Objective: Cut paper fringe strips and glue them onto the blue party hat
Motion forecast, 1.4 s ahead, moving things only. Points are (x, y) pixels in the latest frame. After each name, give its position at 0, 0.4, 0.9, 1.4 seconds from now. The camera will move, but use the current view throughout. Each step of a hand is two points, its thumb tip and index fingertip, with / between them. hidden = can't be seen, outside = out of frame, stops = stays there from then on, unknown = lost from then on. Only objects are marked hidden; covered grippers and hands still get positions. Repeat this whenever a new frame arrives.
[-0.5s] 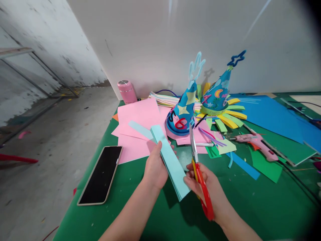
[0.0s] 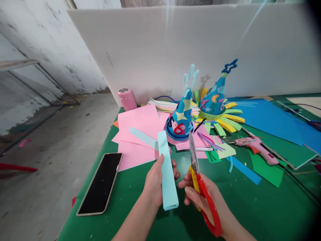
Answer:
red and yellow scissors: (197, 178) (212, 170) (217, 162) (214, 164)
stack of light blue paper strips: (168, 176) (166, 183) (175, 198) (177, 197)
right hand: (187, 185)/(187, 181) (199, 177)/(200, 172) (201, 179)/(203, 163) (196, 178)/(204, 161)

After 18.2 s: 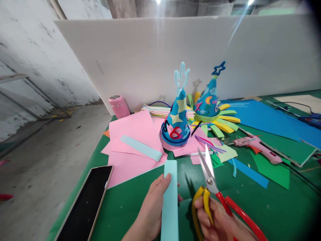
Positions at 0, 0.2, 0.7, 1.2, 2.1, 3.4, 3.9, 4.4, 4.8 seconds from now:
red and yellow scissors: (215, 193) (208, 195) (192, 185) (198, 180) (203, 181) (203, 167) (204, 167) (211, 166) (209, 165)
stack of light blue paper strips: (170, 206) (171, 208) (177, 201) (183, 196) (187, 198) (185, 193) (184, 195) (184, 209) (188, 209)
single light blue paper strip: hidden hidden hidden (170, 168) (152, 154) (155, 157) stops
left hand: (171, 173)/(176, 185) (164, 170)/(172, 180) (169, 173)/(170, 170) (171, 176)/(171, 183) (174, 172)/(176, 174) (192, 198)/(189, 175) (197, 193)/(196, 179) (186, 185)/(196, 217) (187, 186)/(193, 190)
right hand: (217, 201)/(198, 204) (193, 208)/(193, 200) (177, 196)/(183, 186) (184, 187)/(189, 180) (188, 188)/(191, 183) (188, 177)/(197, 169) (191, 176)/(196, 168) (199, 175)/(195, 171) (194, 175)/(196, 171)

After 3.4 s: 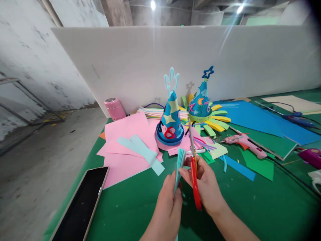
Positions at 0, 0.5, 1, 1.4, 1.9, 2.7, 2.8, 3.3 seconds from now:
red and yellow scissors: (194, 163) (194, 163) (199, 161) (198, 160) (197, 160) (217, 170) (214, 174) (217, 175)
stack of light blue paper strips: (177, 187) (176, 189) (175, 201) (179, 202) (178, 200) (165, 202) (163, 203) (176, 173)
left hand: (184, 192)/(181, 172) (188, 186)/(187, 175) (178, 179)/(186, 207) (179, 181)/(185, 185) (185, 184)/(182, 174) (170, 194)/(184, 197) (171, 195)/(183, 201) (177, 195)/(183, 194)
right hand: (179, 173)/(188, 165) (182, 171)/(187, 164) (189, 169)/(186, 167) (184, 169)/(187, 166) (183, 166)/(186, 164) (207, 181)/(204, 174) (207, 192)/(204, 180) (201, 180)/(204, 176)

